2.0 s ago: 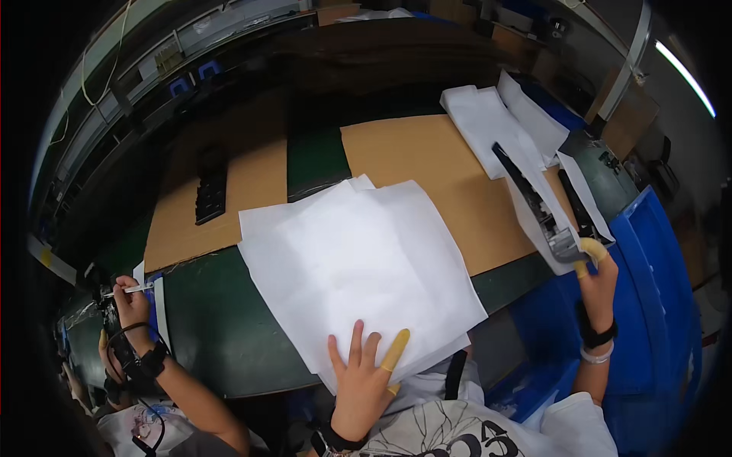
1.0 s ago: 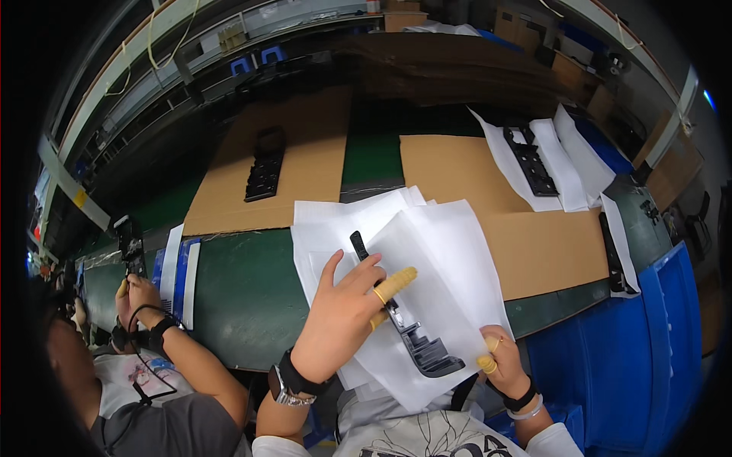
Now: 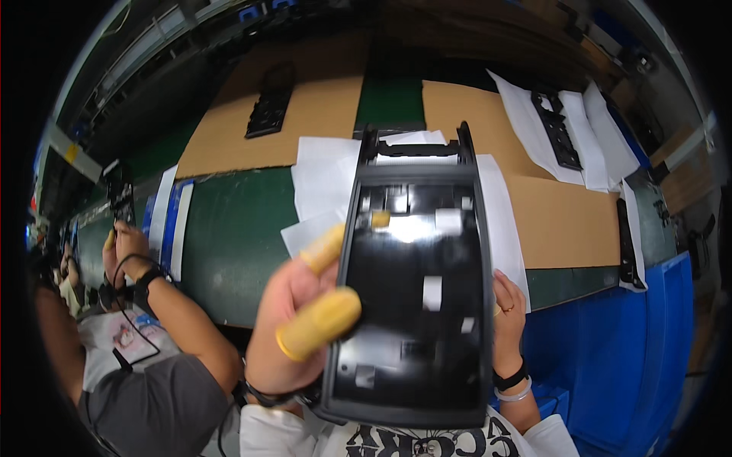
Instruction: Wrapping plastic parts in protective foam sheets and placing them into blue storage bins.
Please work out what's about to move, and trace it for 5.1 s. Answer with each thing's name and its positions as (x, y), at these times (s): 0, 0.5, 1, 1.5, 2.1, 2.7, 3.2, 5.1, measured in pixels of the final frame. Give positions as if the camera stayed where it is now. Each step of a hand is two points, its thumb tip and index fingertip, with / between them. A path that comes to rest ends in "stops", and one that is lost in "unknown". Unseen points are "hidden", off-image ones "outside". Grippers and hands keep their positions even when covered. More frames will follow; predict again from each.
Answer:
black plastic housing: (412, 274) (399, 206) (235, 271) (244, 264) (236, 269) (292, 145) (311, 113) (311, 113)
black plastic housing: (557, 131) (557, 131) (557, 131) (557, 131) (557, 131) (557, 131) (557, 131) (575, 193)
white foam sheet: (530, 131) (530, 131) (530, 131) (530, 131) (530, 131) (530, 131) (530, 131) (415, 257)
left hand: (351, 285)/(377, 227) (290, 203)/(340, 167) (244, 296)/(298, 264) (274, 323)/(341, 269) (250, 267)/(281, 256) (283, 86)/(282, 78) (414, 246)/(411, 196) (396, 338)/(400, 297)
right hand: (480, 309)/(469, 291) (484, 305)/(473, 287) (488, 304)/(477, 290) (489, 301)/(481, 285) (488, 303)/(482, 282) (486, 301)/(478, 282) (472, 307)/(467, 286) (607, 226)/(564, 208)

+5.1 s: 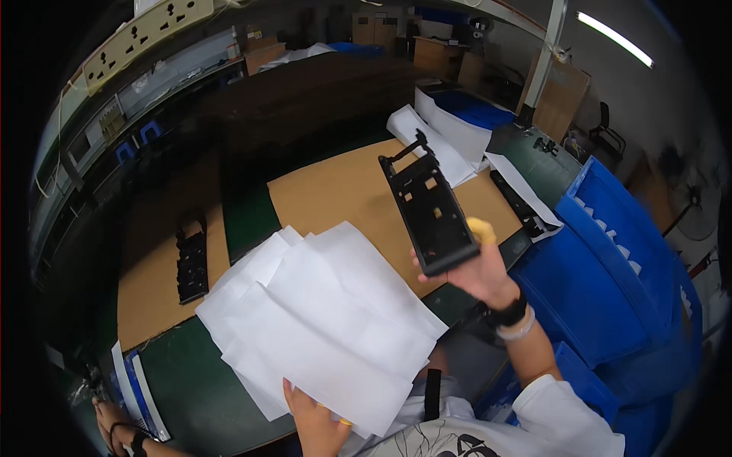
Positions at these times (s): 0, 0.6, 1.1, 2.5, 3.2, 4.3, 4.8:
black plastic housing: (429, 208) (422, 286) (449, 256) (282, 326) (248, 306) (216, 246) (172, 271)
white foam sheet: (332, 337) (329, 352) (332, 356) (313, 353) stops
left hand: (354, 408)/(334, 377) (356, 397)/(328, 373) (356, 394)/(327, 371) (313, 372)/(301, 349) (241, 359)/(261, 339) (239, 281)/(224, 271) (219, 321)/(199, 294)
right hand: (471, 217)/(424, 229) (511, 319)/(423, 340) (501, 250)/(428, 244) (339, 401)/(320, 339) (356, 395)/(326, 372) (354, 393)/(335, 371) (347, 390)/(334, 355)

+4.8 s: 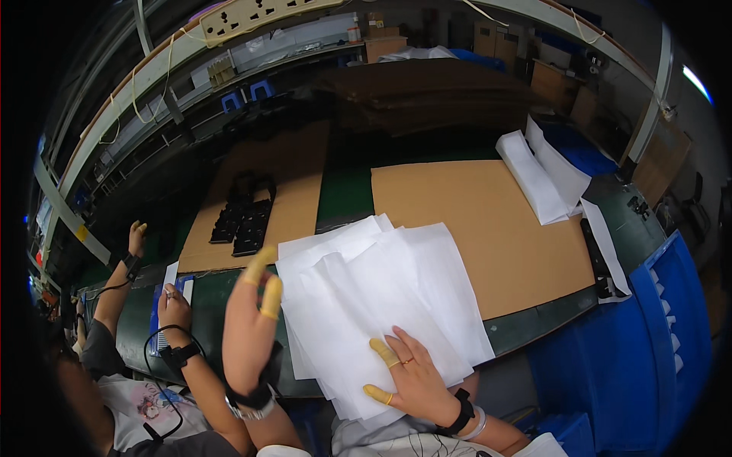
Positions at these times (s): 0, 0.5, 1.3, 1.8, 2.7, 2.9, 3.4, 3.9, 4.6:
black plastic housing: hidden hidden hidden hidden (513, 240) (495, 245) (495, 245) (501, 232) (533, 316)
white foam sheet: (360, 331) (346, 323) (365, 316) (365, 316) (365, 316) hidden hidden hidden hidden
white foam sheet: (530, 175) (530, 175) (530, 175) (530, 175) (489, 231) (419, 267) (379, 325) (393, 329) (376, 331)
left hand: (282, 283)/(272, 253) (342, 374)/(325, 345) (405, 410)/(409, 357) (401, 414)/(403, 364) (402, 408)/(406, 361) (399, 407)/(397, 364) (394, 390)/(389, 368) (410, 400)/(397, 366) (396, 398)/(392, 367)
right hand: (373, 383)/(376, 347) (375, 371)/(380, 357) (491, 254)/(497, 230) (516, 245)/(523, 233) (515, 296)/(515, 285) (438, 366)/(434, 365) (462, 344)/(454, 335) (505, 275)/(517, 256) (547, 372)/(484, 353)

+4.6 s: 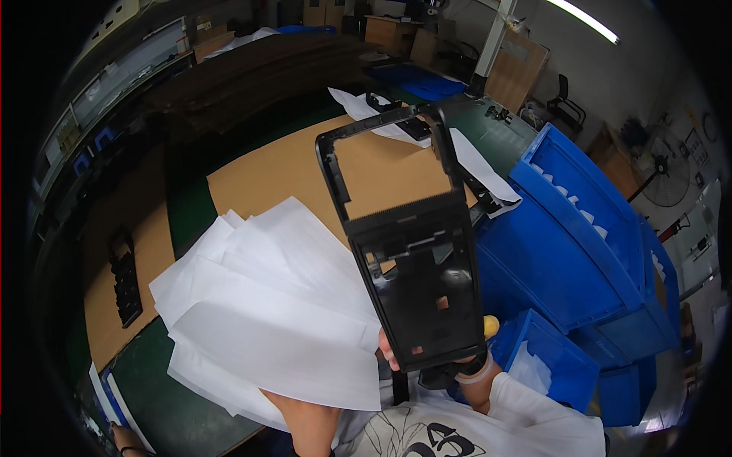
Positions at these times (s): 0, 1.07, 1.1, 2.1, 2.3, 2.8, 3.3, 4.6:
black plastic housing: (409, 246) (237, 330) (237, 314) (149, 271) (148, 258) (130, 274) stops
black plastic housing: (400, 117) (400, 117) (400, 117) (400, 117) (400, 117) (400, 117) (405, 113) (382, 141)
white foam sheet: (372, 112) (372, 112) (372, 112) (372, 112) (372, 112) (372, 112) (374, 116) (283, 312)
left hand: (337, 386)/(313, 359) (325, 370)/(300, 339) (319, 372)/(291, 339) (135, 292)/(124, 271) (169, 290)/(156, 275) (273, 385)/(239, 336) (349, 378)/(324, 342) (329, 359)/(307, 330)
right hand: (463, 295)/(383, 306) (336, 402)/(313, 345) (328, 395)/(311, 338) (318, 363)/(295, 339) unknown

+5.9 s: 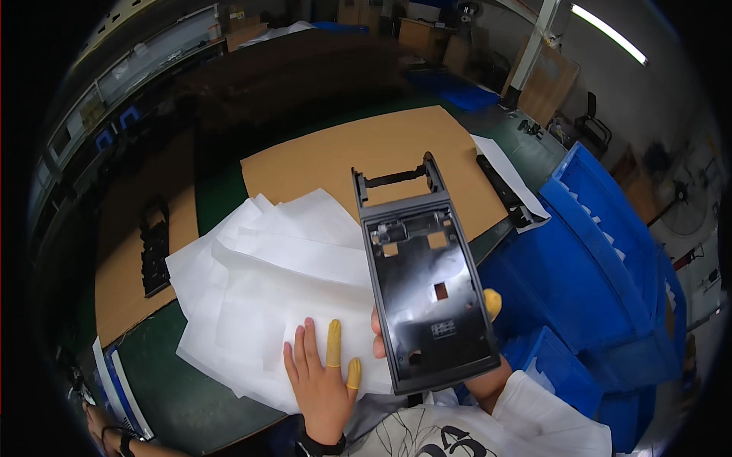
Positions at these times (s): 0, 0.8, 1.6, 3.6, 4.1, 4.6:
black plastic housing: (423, 280) (274, 329) (291, 274) (163, 232) (180, 238) (121, 274)
left hand: (352, 362)/(333, 329) (355, 359)/(337, 330) (351, 367)/(325, 335) (160, 250)/(151, 240) (189, 286)/(182, 268) (164, 288)/(141, 259)
right hand: (456, 271)/(384, 277) (383, 408)/(327, 345) (328, 345)/(333, 280) unknown

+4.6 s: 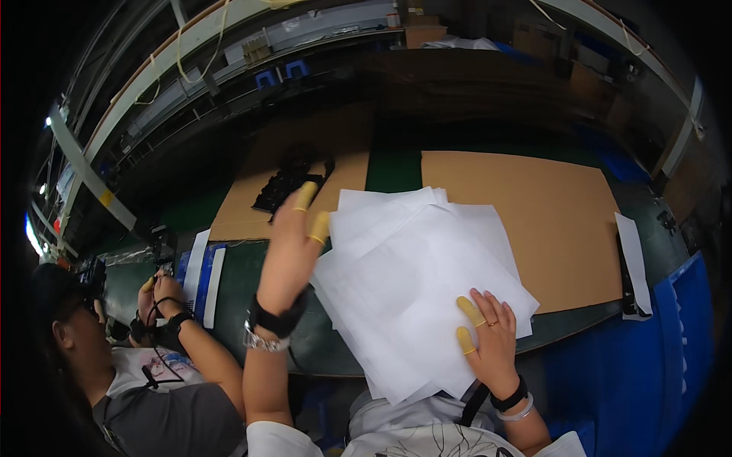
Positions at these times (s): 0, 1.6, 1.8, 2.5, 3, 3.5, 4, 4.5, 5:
black plastic housing: (627, 280) (579, 253) (609, 272) (456, 316) (475, 289) (481, 293) (496, 296) (607, 243) (576, 253)
white foam sheet: (635, 264) (485, 242) (506, 243) (410, 319) (410, 297) (423, 301) (430, 308) (456, 313) (482, 308)
left hand: (328, 224)/(317, 192) (430, 390)/(445, 358) (443, 380)/(449, 361) (454, 377)/(461, 352) (428, 396)/(430, 379) (440, 367)/(432, 356) (434, 382)/(434, 345) (453, 370)/(445, 346) (450, 373)/(447, 337)
right hand: (461, 334)/(463, 306) (565, 280)/(526, 238) (528, 159)/(483, 158) (487, 353)/(465, 320) (490, 309)/(478, 283) (517, 296)/(496, 265) (490, 293)/(474, 294) (620, 255)/(613, 248) (610, 236)/(587, 237)

